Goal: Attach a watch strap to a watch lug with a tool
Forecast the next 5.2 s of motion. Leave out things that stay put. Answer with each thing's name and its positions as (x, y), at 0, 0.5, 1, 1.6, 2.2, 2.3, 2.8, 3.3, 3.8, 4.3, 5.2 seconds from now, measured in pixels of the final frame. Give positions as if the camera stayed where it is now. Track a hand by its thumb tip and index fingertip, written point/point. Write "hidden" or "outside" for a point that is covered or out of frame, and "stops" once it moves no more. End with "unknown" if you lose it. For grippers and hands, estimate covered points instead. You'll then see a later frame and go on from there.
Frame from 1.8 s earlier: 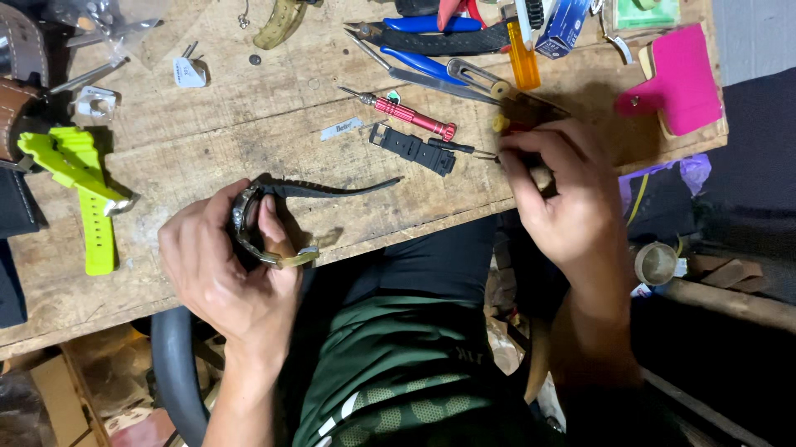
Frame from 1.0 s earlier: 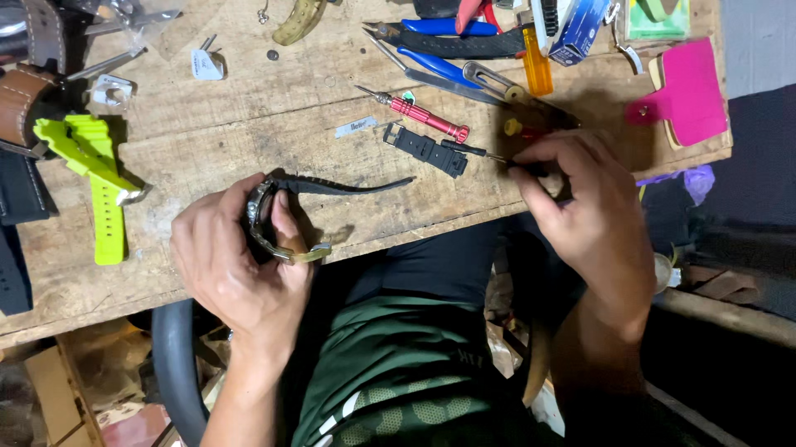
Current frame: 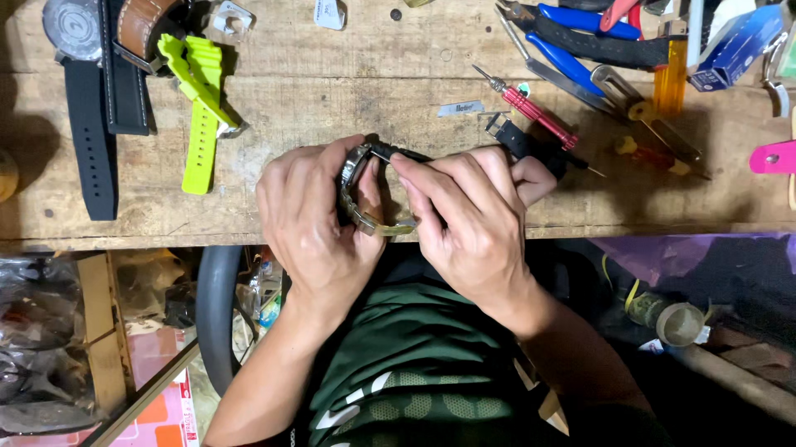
watch with translucent yellowish buckle strap: (352, 181) (352, 181) (352, 176) (353, 174) (354, 171) (352, 170) (353, 168) stops
right hand: (409, 177)/(393, 161) (412, 174)/(391, 164) (430, 170)/(384, 152) (418, 172)/(381, 147) (410, 162)/(386, 151) (417, 158)/(385, 149) (412, 156)/(391, 145) (411, 155)/(385, 140) (407, 158)/(392, 150) (412, 162)/(391, 146) (401, 156)/(392, 152)

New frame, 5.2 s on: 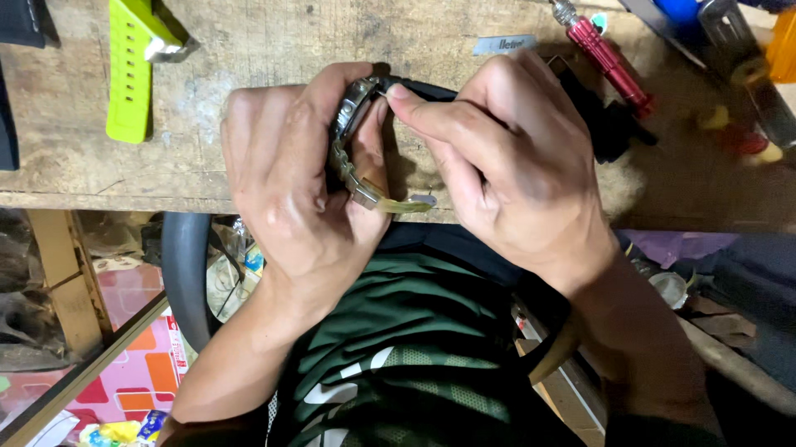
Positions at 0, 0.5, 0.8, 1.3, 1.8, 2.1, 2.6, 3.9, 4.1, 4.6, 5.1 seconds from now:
watch with translucent yellowish buckle strap: (348, 119) (345, 119) (346, 117) (345, 114) (345, 115) (345, 113) (345, 113) (344, 134) (326, 125) (325, 204) (331, 270)
black rubber strap with holes: (430, 91) (428, 92) (428, 86) (419, 85) (390, 80) (390, 78) (428, 82) (411, 103) (398, 108) (492, 207) (551, 284)
small black precision screwdriver: (387, 94) (387, 94) (386, 90) (378, 89) (389, 90) (388, 90) (387, 90) (388, 109) (406, 119) (463, 224) (413, 244)
left hand: (373, 110)/(365, 71) (368, 104)/(364, 72) (368, 104)/(368, 72) (361, 101)/(361, 68) (366, 101)/(357, 67) (368, 102)/(359, 68) (368, 102)/(364, 69) (378, 123)/(361, 81) (365, 118)/(346, 80) (374, 198)/(351, 137) (389, 268)/(350, 209)
right hand: (414, 111)/(402, 104) (421, 104)/(406, 96) (428, 105)/(398, 94) (424, 104)/(387, 87) (420, 107)/(405, 85) (417, 111)/(406, 86) (412, 102)/(400, 85) (400, 124)/(406, 116) (414, 135)/(425, 117) (481, 247)/(498, 220) (430, 271)/(444, 237)

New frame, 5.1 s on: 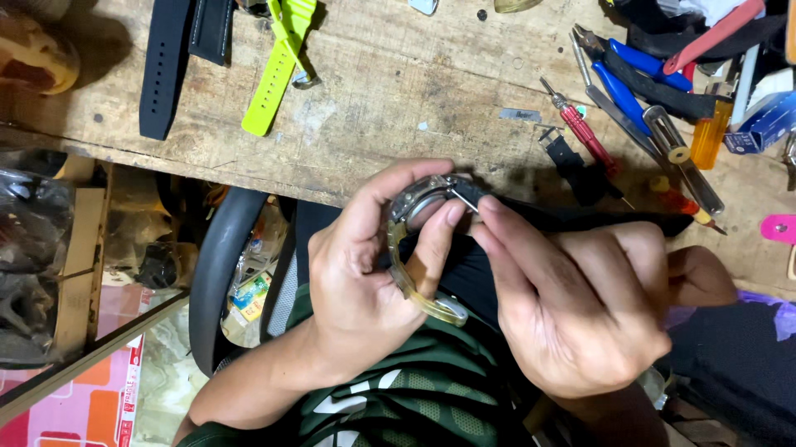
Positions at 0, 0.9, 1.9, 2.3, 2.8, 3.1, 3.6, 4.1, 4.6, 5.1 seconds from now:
watch with translucent yellowish buckle strap: (418, 209) (431, 218) (409, 188) (396, 167) (447, 192) (451, 205) (489, 195) (477, 119) (423, 153) (387, 164)
black rubber strap with holes: (560, 219) (565, 220) (549, 196) (528, 169) (588, 209) (594, 183) (650, 189) (621, 129) (536, 164) (475, 169)
small black precision screwdriver: (469, 204) (474, 209) (574, 262) (616, 156) (634, 135) stops
left hand: (456, 212)/(441, 168) (465, 218)/(447, 183) (444, 188)/(426, 154) (427, 175)/(411, 115) (473, 212)/(475, 154) (479, 225)/(474, 171) (517, 211)/(512, 160) (522, 125)/(518, 99) (457, 141)/(448, 134) (422, 141)/(408, 143)
right hand: (476, 227)/(489, 203) (478, 231)/(492, 211) (559, 251)/(560, 234) (636, 163)/(626, 154) (495, 213)/(506, 164) (497, 196)/(510, 212) (572, 180)/(555, 185) (558, 127)/(535, 135) (575, 201)/(614, 146) (683, 197)/(697, 182)

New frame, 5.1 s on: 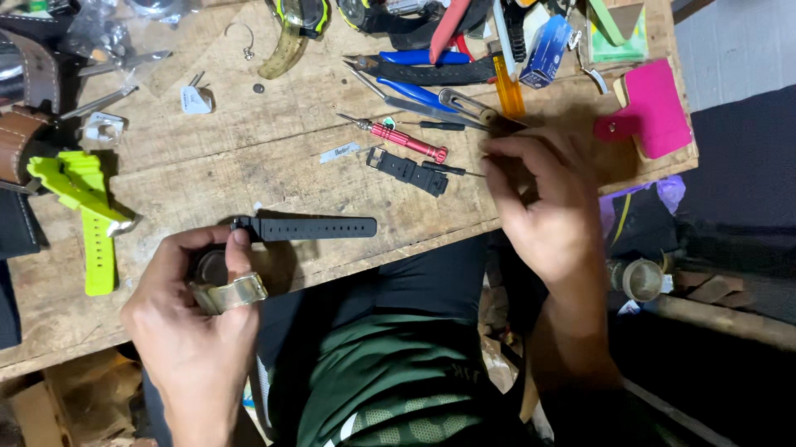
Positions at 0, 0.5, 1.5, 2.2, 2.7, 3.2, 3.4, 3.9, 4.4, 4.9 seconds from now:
watch with translucent yellowish buckle strap: (216, 269) (204, 271) (182, 278) (179, 284) (153, 292) (173, 283) (181, 283) (172, 284) (186, 285) (194, 291)
black rubber strap with holes: (306, 227) (305, 227) (292, 223) (284, 230) (252, 240) (268, 238) (274, 238) (262, 239) (276, 232) (269, 237)
slim metal spring bar tool: outside outside outside outside outside outside outside outside (304, 178) (275, 185)
curved yellowed loose strap: (285, 52) (285, 52) (285, 52) (285, 52) (285, 52) (285, 52) (285, 52) (287, 54) (307, 56) (307, 56)
left hand: (236, 235)/(231, 238) (235, 234)/(231, 239) (214, 235)/(213, 243) (214, 247)/(211, 245) (189, 258)/(187, 252) (204, 248)/(201, 245) (207, 247)/(206, 244) (201, 247)/(201, 244) (218, 250)/(218, 241) (228, 254)/(223, 246)
right hand: (486, 162)/(488, 147) (421, 110)/(420, 102) (563, 152)/(565, 144) (387, 193)/(388, 138) (388, 159)/(387, 120) (227, 2)/outside outside (233, 9)/(239, 2) (295, 193)/(285, 189) (267, 189)/(263, 180)

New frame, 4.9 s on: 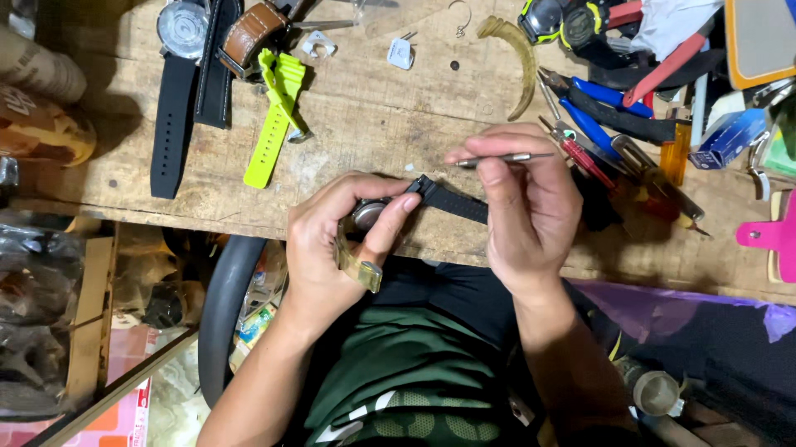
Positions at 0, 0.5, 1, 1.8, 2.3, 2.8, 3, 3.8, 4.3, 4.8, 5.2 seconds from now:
watch with translucent yellowish buckle strap: (368, 220) (368, 216) (367, 214) (359, 209) (357, 203) (336, 187) (346, 191) (345, 200) (335, 188) stops
black rubber strap with holes: (454, 201) (443, 194) (440, 191) (446, 191) (451, 192) (434, 195) (433, 189) (423, 181) (431, 182) (422, 193) (420, 194)
slim metal spring bar tool: (498, 159) (471, 167) (472, 171) (509, 171) (455, 187) (447, 199) (452, 199) (447, 193) (455, 197) (437, 207) (434, 207)
left hand: (412, 201)/(408, 192) (411, 198)/(405, 189) (409, 196)/(405, 188) (403, 188)/(401, 180) (401, 189)/(398, 175) (365, 190)/(368, 141) (385, 186)/(380, 171) (382, 182)/(381, 186) (346, 187)/(362, 135) (345, 202)/(366, 143) (350, 200)/(368, 153)
right hand: (492, 159)/(480, 150) (465, 163)/(465, 158) (461, 167)/(464, 163) (501, 166)/(492, 153) (427, 190)/(432, 171) (426, 200)/(436, 175) (430, 199)/(447, 174) (424, 188)/(422, 161) (433, 190)/(433, 167) (414, 194)/(423, 178) (411, 195)/(416, 178)

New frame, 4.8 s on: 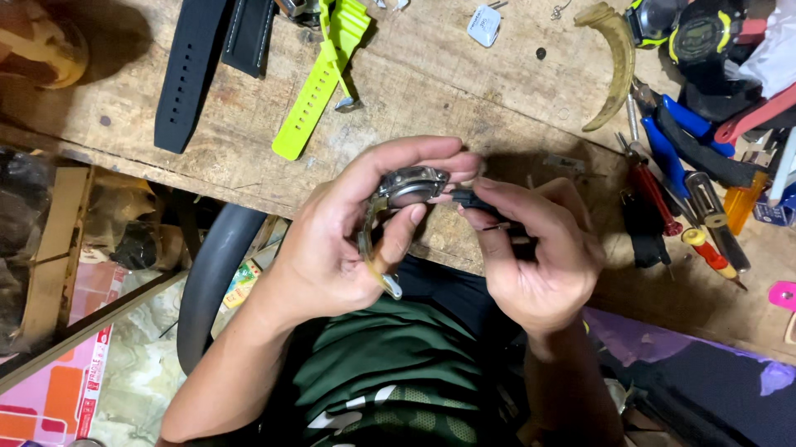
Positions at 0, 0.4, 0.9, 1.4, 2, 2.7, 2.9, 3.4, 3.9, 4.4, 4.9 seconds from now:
watch with translucent yellowish buckle strap: (408, 189) (405, 190) (407, 190) (413, 172) (408, 169) (398, 168) (396, 166) (400, 170) (389, 184) (367, 184) (366, 192)
black rubber strap with holes: (483, 205) (478, 205) (466, 196) (469, 187) (468, 192) (466, 203) (464, 198) (463, 202) (463, 209) (437, 212) (456, 214)
slim metal spring bar tool: (500, 226) (496, 225) (495, 223) (497, 213) (477, 211) (465, 206) (462, 202) (465, 201) (461, 208) (442, 218) (466, 214)
left hand: (420, 219)/(448, 142) (418, 211)/(446, 155) (420, 211)/(440, 157) (417, 200)/(442, 126) (409, 189)/(441, 139) (404, 183)/(419, 133) (403, 182)/(416, 134) (401, 187)/(418, 138) (398, 195)/(414, 150) (374, 191)/(386, 148) (363, 196)/(381, 150)
right hand: (470, 203)/(489, 188) (466, 203)/(479, 187) (471, 197)/(471, 181) (471, 189)/(470, 158) (447, 188)/(456, 157) (447, 187)/(437, 146) (444, 182)/(435, 145) (435, 183)/(435, 152) (428, 192)/(427, 155) (414, 198)/(405, 164) (416, 192)/(423, 187)

